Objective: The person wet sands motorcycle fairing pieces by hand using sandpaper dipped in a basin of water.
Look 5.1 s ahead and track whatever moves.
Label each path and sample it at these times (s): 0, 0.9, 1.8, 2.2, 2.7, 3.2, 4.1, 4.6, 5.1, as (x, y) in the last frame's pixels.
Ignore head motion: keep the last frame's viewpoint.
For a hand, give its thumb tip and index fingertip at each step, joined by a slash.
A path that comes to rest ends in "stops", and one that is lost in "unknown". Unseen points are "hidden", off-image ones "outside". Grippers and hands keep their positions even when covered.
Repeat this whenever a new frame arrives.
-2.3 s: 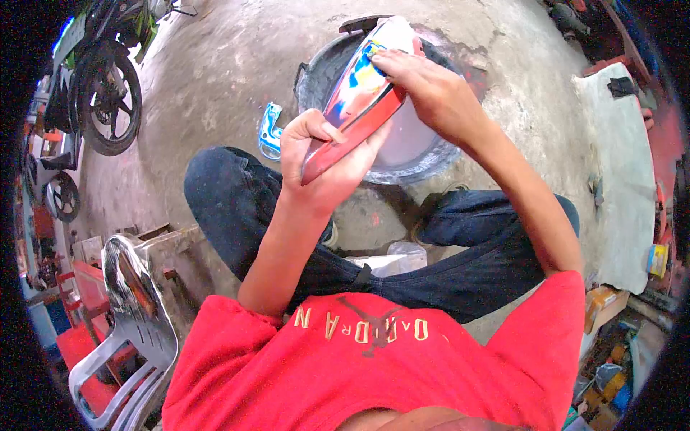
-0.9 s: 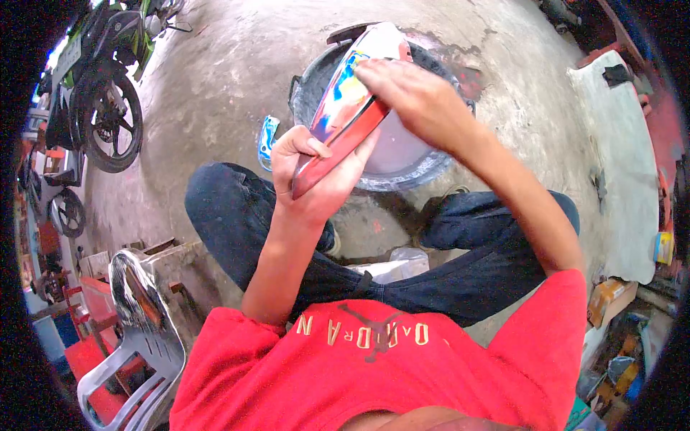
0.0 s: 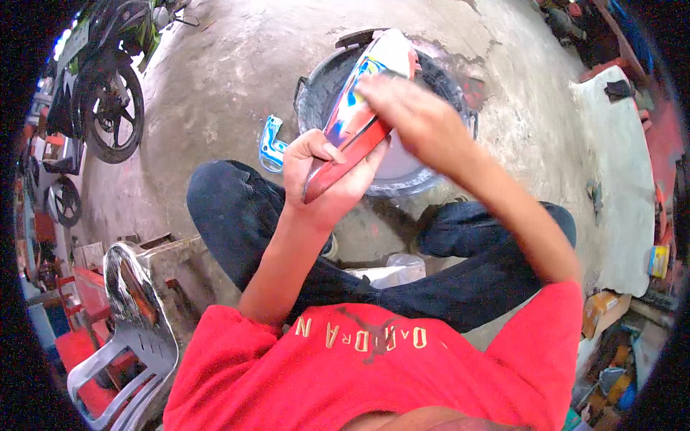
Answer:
dark gray sandpaper piece: (372, 88) (375, 83) (406, 61) (425, 137) (410, 138) (399, 138) (449, 47) (379, 63) (359, 106)
left hand: (328, 150)/(368, 98) (328, 149)/(368, 99) (327, 154)/(370, 103) (324, 152)/(370, 97) (325, 150)/(363, 98) (327, 149)/(360, 101) (325, 150)/(372, 98) (329, 133)/(368, 81) (321, 143)/(366, 93)
right hand: (390, 112)/(365, 86) (390, 107)/(369, 81) (416, 70)/(403, 58) (424, 133)/(426, 132) (364, 159)/(364, 150) (394, 140)/(398, 137) (450, 50)/(447, 40) (372, 70)/(366, 59) (371, 103)/(346, 82)

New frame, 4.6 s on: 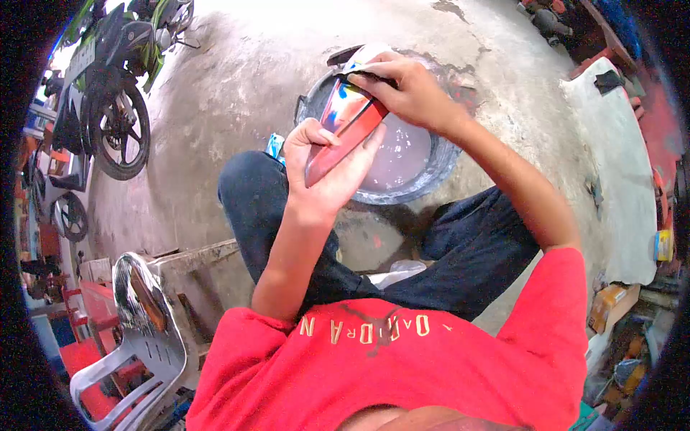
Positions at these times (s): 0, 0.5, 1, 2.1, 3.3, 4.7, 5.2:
dark gray sandpaper piece: (364, 78) (349, 115) (371, 76) (346, 93) (360, 86) (359, 121) (340, 147)
left hand: (324, 138)/(356, 94) (318, 148)/(354, 104) (320, 150)/(359, 102) (306, 154)/(348, 101) (314, 152)/(350, 108) (308, 156)/(347, 106) (302, 146)/(341, 100)
right hand: (359, 84)/(353, 75) (358, 112)/(336, 95) (373, 84)/(355, 67) (361, 100)/(338, 86) (389, 105)/(359, 81) (371, 127)/(346, 103) (361, 153)/(331, 128)

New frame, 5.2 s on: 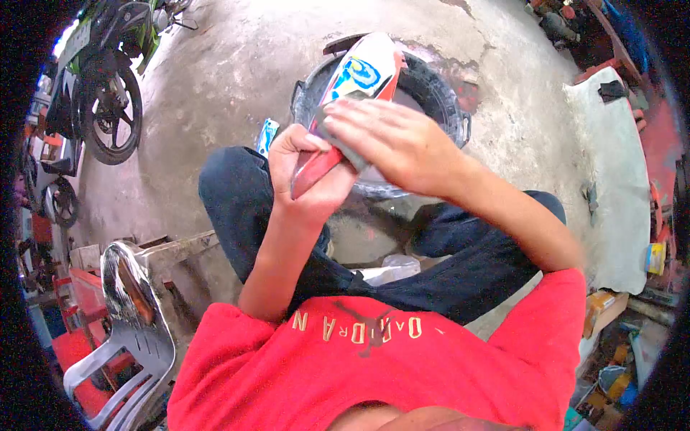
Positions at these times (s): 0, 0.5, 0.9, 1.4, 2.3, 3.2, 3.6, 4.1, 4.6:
red and white motorcycle fairing panel: (350, 99) (345, 113) (345, 101) (345, 112) (344, 113) (354, 95) (358, 90) (366, 113) (389, 102)
dark gray sandpaper piece: (343, 140) (370, 94) (340, 147) (379, 84) (359, 104) (336, 119) (342, 117) (376, 62) (361, 126)
left hand: (301, 137)/(346, 89) (295, 101)/(348, 88) (293, 108)/(339, 91) (295, 103)/(347, 90) (317, 131)/(347, 104) (311, 164)/(339, 114) (324, 153)/(349, 105) (341, 157)/(363, 116) (356, 152)/(376, 118)
right hand: (365, 147)/(334, 119) (385, 112)/(364, 82) (362, 153)/(331, 125) (390, 101)/(368, 73) (381, 111)/(342, 82) (356, 138)/(320, 125) (365, 134)/(326, 113) (384, 74)/(365, 56) (391, 131)/(355, 117)

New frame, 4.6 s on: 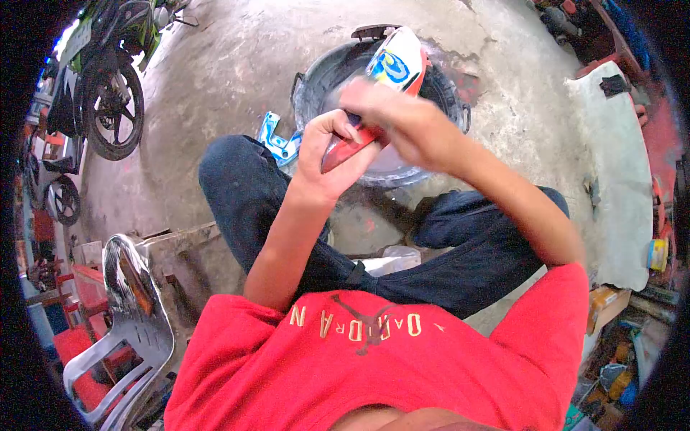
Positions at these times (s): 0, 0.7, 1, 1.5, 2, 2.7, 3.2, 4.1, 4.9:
red and white motorcycle fairing panel: (383, 86) (387, 88) (384, 87) (377, 103) (377, 86) (377, 101) (373, 100) (376, 102) (377, 91)
dark gray sandpaper piece: (356, 110) (362, 115) (347, 112) (397, 58) (354, 102) (393, 66) (373, 86) (403, 62) (354, 115)
left hand: (351, 135)/(370, 102) (360, 163)/(367, 139) (351, 146)/(375, 104) (350, 142)/(383, 96) (336, 132)/(373, 92) (344, 139)/(383, 98) (351, 142)/(377, 99) (335, 140)/(377, 96) (305, 106)/(361, 87)
right hand: (386, 115)/(349, 101) (376, 113)/(354, 101) (375, 117)/(342, 105) (407, 76)/(391, 57) (395, 109)/(364, 89) (403, 76)/(385, 55) (397, 112)/(369, 89) (415, 92)/(402, 65) (385, 147)/(354, 121)

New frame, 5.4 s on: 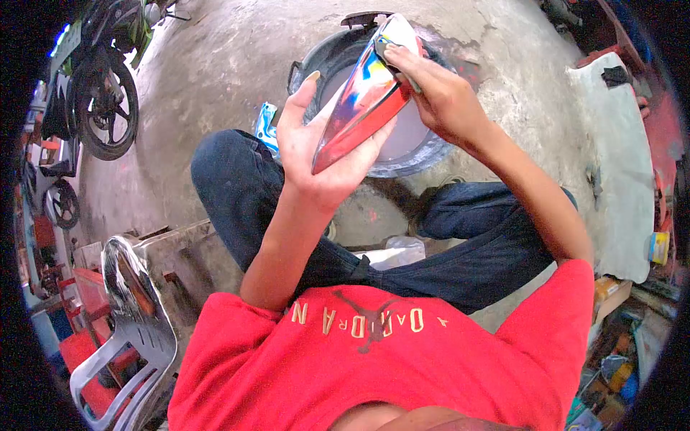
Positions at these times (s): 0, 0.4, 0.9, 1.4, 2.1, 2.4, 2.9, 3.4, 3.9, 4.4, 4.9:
red and white motorcycle fairing panel: (369, 93) (367, 93) (375, 81) (369, 89) (370, 91) (372, 92) (376, 90) (361, 91) (364, 89) (369, 91) (371, 78)
dark gray sandpaper piece: (392, 58) (377, 68) (354, 108) (389, 56) (385, 54) (392, 48) (446, 61) (446, 67) (446, 72) (445, 77) (361, 81)
left hand: (316, 78)/(376, 69) (332, 82)/(376, 68) (302, 83)/(366, 75) (311, 76)/(370, 67) (304, 78)/(371, 70) (313, 84)/(376, 76) (358, 117)/(375, 85) (368, 124)/(360, 106) (348, 135)/(366, 87) (348, 129)/(364, 86) (342, 141)/(361, 91)
right hand: (409, 87)/(385, 60) (399, 101)/(376, 66) (397, 143)/(362, 109) (413, 83)/(388, 52) (410, 79)/(387, 54) (412, 68)/(387, 45) (442, 59)/(442, 64) (387, 130)/(390, 129) (380, 138)/(385, 133) (434, 68)/(443, 67) (407, 106)/(364, 76)

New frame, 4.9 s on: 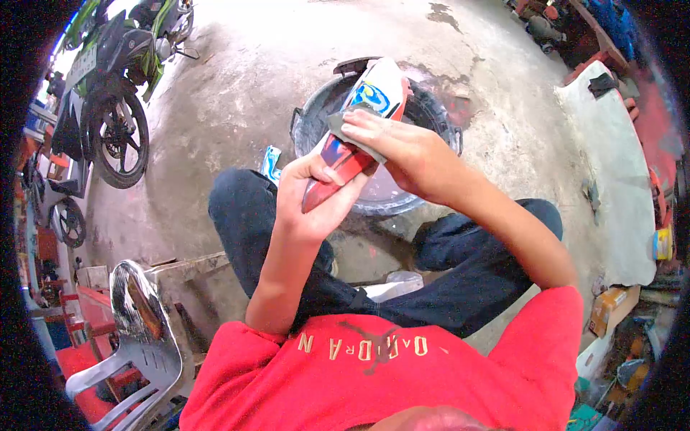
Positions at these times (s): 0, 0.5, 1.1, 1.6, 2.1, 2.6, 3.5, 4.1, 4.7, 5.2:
red and white motorcycle fairing panel: (358, 127) (365, 129) (367, 114) (360, 127) (360, 119) (358, 134) (363, 122) (356, 132) (356, 136) (362, 121)
dark gray sandpaper piece: (349, 131) (382, 92) (343, 135) (378, 93) (339, 128) (364, 98) (338, 136) (350, 118) (366, 99) (336, 139)
left hand: (336, 183)/(351, 139) (368, 175)/(345, 187) (356, 180)/(350, 145) (336, 180)/(359, 131) (348, 198)/(366, 154) (354, 162)/(357, 146) (339, 194)/(345, 170) (359, 177)/(347, 180) (366, 177)/(363, 154) (361, 185)/(349, 179)
right hand: (389, 150)/(350, 127) (391, 120)/(376, 100) (382, 152)/(347, 127) (392, 105)/(374, 88) (371, 149)/(339, 133) (388, 122)/(365, 106) (365, 163)/(333, 144) (378, 150)/(347, 125) (387, 126)/(368, 99) (373, 165)/(344, 140)

